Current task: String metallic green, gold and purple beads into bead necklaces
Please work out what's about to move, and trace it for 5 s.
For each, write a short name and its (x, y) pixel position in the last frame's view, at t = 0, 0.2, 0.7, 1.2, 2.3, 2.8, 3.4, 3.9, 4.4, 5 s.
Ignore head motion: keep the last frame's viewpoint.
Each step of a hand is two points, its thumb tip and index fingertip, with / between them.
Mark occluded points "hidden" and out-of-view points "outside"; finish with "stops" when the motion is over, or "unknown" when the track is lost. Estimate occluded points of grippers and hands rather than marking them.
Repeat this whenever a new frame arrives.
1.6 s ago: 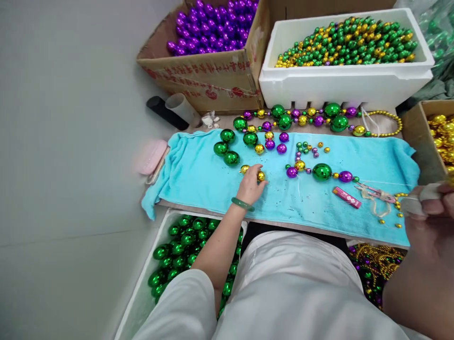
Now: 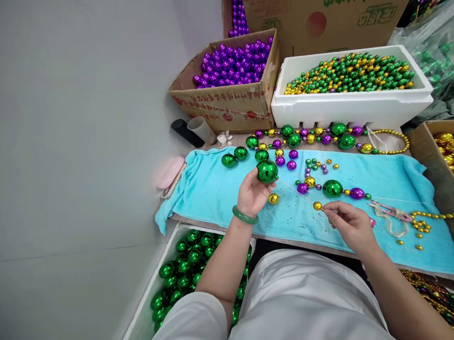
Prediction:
long beading needle: (299, 194) (305, 194) (308, 196) hidden (306, 169) (305, 169) (297, 182) (298, 180) (354, 136) hidden
small gold bead: (317, 205) (316, 202) (318, 201) (327, 195) (335, 195) (331, 193) hidden hidden hidden hidden
large green bead: (267, 172) (282, 177) (287, 182) (316, 184) (321, 182) (317, 181) (306, 202) (303, 206) (305, 203) (307, 199)
small purple bead: hidden hidden hidden hidden (294, 158) (299, 164) (303, 195) (288, 198) stops
left hand: (257, 168)/(267, 168) (276, 178)/(279, 165) (283, 185)/(286, 167) (299, 193)/(306, 179) (291, 155)/(296, 153) (302, 164)/(299, 156) (298, 169)/(298, 169) (289, 166)/(289, 159) (317, 203)/(320, 191) (315, 211)/(318, 190)
right hand: (325, 211)/(322, 213) (325, 208)/(321, 210) (324, 206)/(323, 208) (329, 198)/(328, 200) (340, 200)/(339, 202) (335, 197)/(336, 200) (311, 195)/(309, 187) (309, 192)/(308, 197) (351, 191)/(348, 191) (449, 134)/(442, 147)

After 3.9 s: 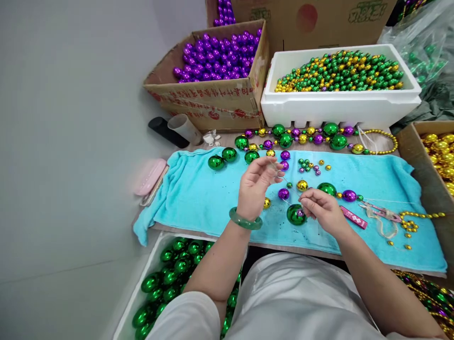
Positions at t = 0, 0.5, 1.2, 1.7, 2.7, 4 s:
long beading needle: (291, 186) (349, 141) hidden hidden (297, 205) (305, 205)
large green bead: (297, 214) (298, 211) (300, 206) (283, 187) (276, 193) (276, 193)
medium gold bead: (266, 203) (266, 203) (266, 203) (263, 200) (257, 193) (268, 192)
left hand: (281, 174)/(281, 165) (310, 209)/(314, 196) (309, 218)/(311, 196) (283, 195)/(293, 186) (256, 193)/(257, 184) (274, 199)/(265, 178)
right hand: (302, 199)/(301, 204) (346, 200)/(343, 199) (453, 145)/(446, 159) unknown

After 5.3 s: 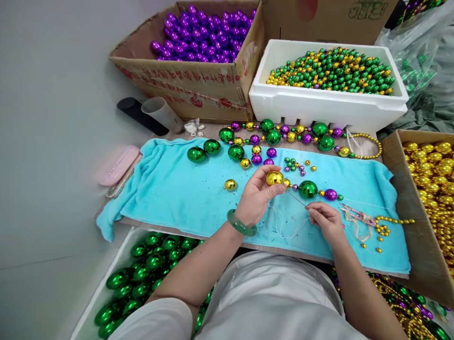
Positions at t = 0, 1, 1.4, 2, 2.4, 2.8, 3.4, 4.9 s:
long beading needle: (296, 197) (293, 199) (291, 198) (294, 199) (293, 198) (291, 198) (293, 192) (295, 182)
medium gold bead: (275, 178) (272, 175) (270, 174) (273, 176) (271, 174) (269, 172) (270, 173) (309, 197)
left hand: (286, 187)/(279, 171) (277, 183)/(278, 165) (272, 176)/(275, 164) (280, 182)/(279, 166) (278, 180)/(274, 163) (266, 171)/(276, 163) (273, 176)/(274, 162) (270, 157)/(274, 148)

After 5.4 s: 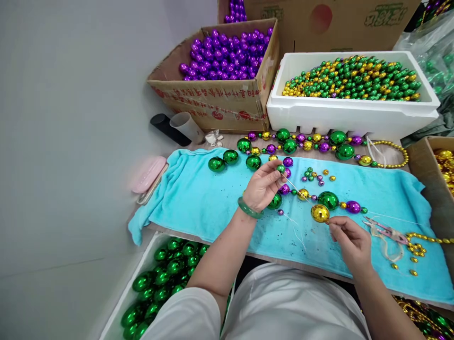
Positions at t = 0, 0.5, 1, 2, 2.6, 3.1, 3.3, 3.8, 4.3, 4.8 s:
long beading needle: (298, 192) (298, 191) (312, 187) (298, 193) (298, 194) (299, 194) (299, 192) (324, 176) (350, 158) (315, 164)
medium gold bead: (320, 212) (317, 210) (324, 202) (316, 207) (318, 208) (315, 208) (316, 208) (325, 204) (363, 204) (339, 202)
small green bead: (281, 169) (281, 173) (317, 193) (306, 199) (308, 200) (306, 200) (307, 199) (318, 194) (361, 193) (332, 191)
medium purple bead: (274, 169) (274, 169) (274, 169) (264, 165) (267, 170) (282, 176) (284, 176) (311, 182) (356, 180) (323, 179)
left hand: (282, 173)/(280, 164) (288, 181)/(275, 158) (249, 181)/(250, 177) (259, 161)/(269, 161) (262, 164)/(274, 164) (276, 175)/(284, 174) (279, 175)/(286, 175) (311, 198)/(311, 193) (329, 168)/(333, 169) (312, 150)/(317, 151)
right hand: (331, 226)/(328, 226) (326, 223)/(324, 223) (329, 214)/(328, 213) (326, 217)/(324, 218) (328, 219)/(326, 220) (325, 217)/(323, 219) (325, 217)/(323, 219) (332, 212)/(331, 215) (369, 215)/(366, 216) (350, 214)/(348, 215)

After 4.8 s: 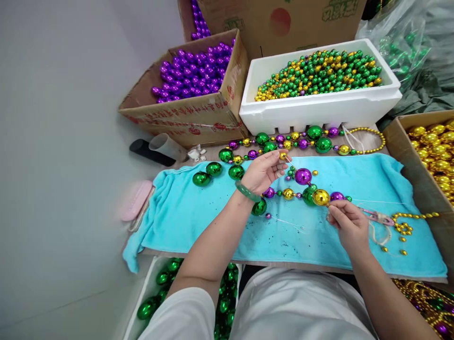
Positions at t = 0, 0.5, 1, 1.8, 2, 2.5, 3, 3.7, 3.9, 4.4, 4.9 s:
long beading needle: (292, 164) (285, 169) (276, 173) (256, 182) (284, 183) (317, 143) (286, 184) (272, 196) (272, 201) (300, 207) (357, 152)
medium gold bead: (321, 197) (315, 201) (301, 207) (274, 233) (274, 233) (281, 230) (291, 216) (291, 216) (291, 216) (302, 227) (295, 226)
small green bead: (312, 188) (307, 190) (298, 197) hidden hidden hidden hidden hidden hidden hidden hidden
medium purple bead: (303, 177) (297, 180) (288, 188) (273, 216) (279, 215) (285, 217) (281, 209) (281, 209) (281, 209) (292, 236) (311, 221)
small gold bead: (283, 156) (273, 160) (276, 182) (271, 214) (282, 212) (285, 214) (284, 208) (295, 223) (298, 226) (304, 235) (319, 219)
large green bead: (236, 172) (236, 172) (236, 172) (236, 172) (236, 172) (236, 172) (235, 168) (234, 179) (237, 182) (238, 184) (288, 236)
left hand: (282, 153)/(287, 152) (273, 160)/(277, 155) (275, 177)/(274, 178) (235, 167)/(243, 165) (241, 182)/(243, 180) (231, 174)/(230, 169) (234, 167)/(236, 159) (231, 179)/(234, 164) (231, 175)/(234, 171) (226, 176)/(241, 175) (291, 234)/(292, 206)
right hand: (331, 208)/(330, 209) (325, 209)/(325, 212) (307, 216)/(307, 208) (272, 203)/(276, 204) (294, 197)/(296, 196) (311, 196)/(313, 192) (299, 205)/(298, 202) (299, 218)/(297, 218) (295, 219)/(293, 220) (320, 230)/(317, 228) (363, 216)/(363, 212)

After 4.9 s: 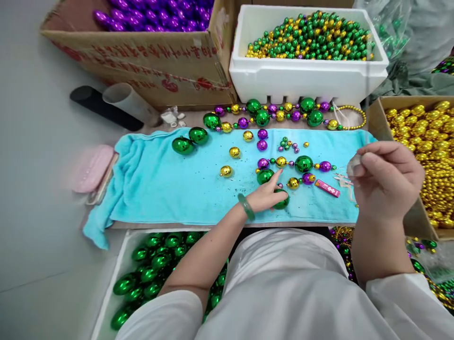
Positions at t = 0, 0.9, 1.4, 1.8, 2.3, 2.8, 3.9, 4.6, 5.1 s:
long beading needle: (367, 94) (271, 175) (272, 175) (281, 178) (283, 179) hidden (325, 131) (287, 148) (283, 149)
medium gold bead: (293, 182) (268, 176) stops
medium purple bead: (307, 178) (288, 181) stops
small gold bead: (312, 178) (297, 187) stops
large green bead: (280, 198) (236, 153) (233, 151) (248, 156) (259, 162) (287, 175) (333, 157) (306, 168) (304, 168)
left hand: (285, 195)/(284, 174) (224, 144)/(240, 144) (220, 143)/(237, 143) (249, 159)/(241, 135) (264, 170)/(252, 137) (277, 160)/(282, 161) (279, 141)/(280, 142) (273, 124)/(273, 122) (270, 128)/(268, 122)
right hand: (362, 156)/(363, 153) (297, 193)/(295, 195) (298, 193)/(296, 196) (296, 189)/(294, 191) (292, 187)/(290, 188) (294, 182)/(296, 186) (336, 167)/(335, 168) (316, 177)/(315, 177) (314, 177)/(313, 179)

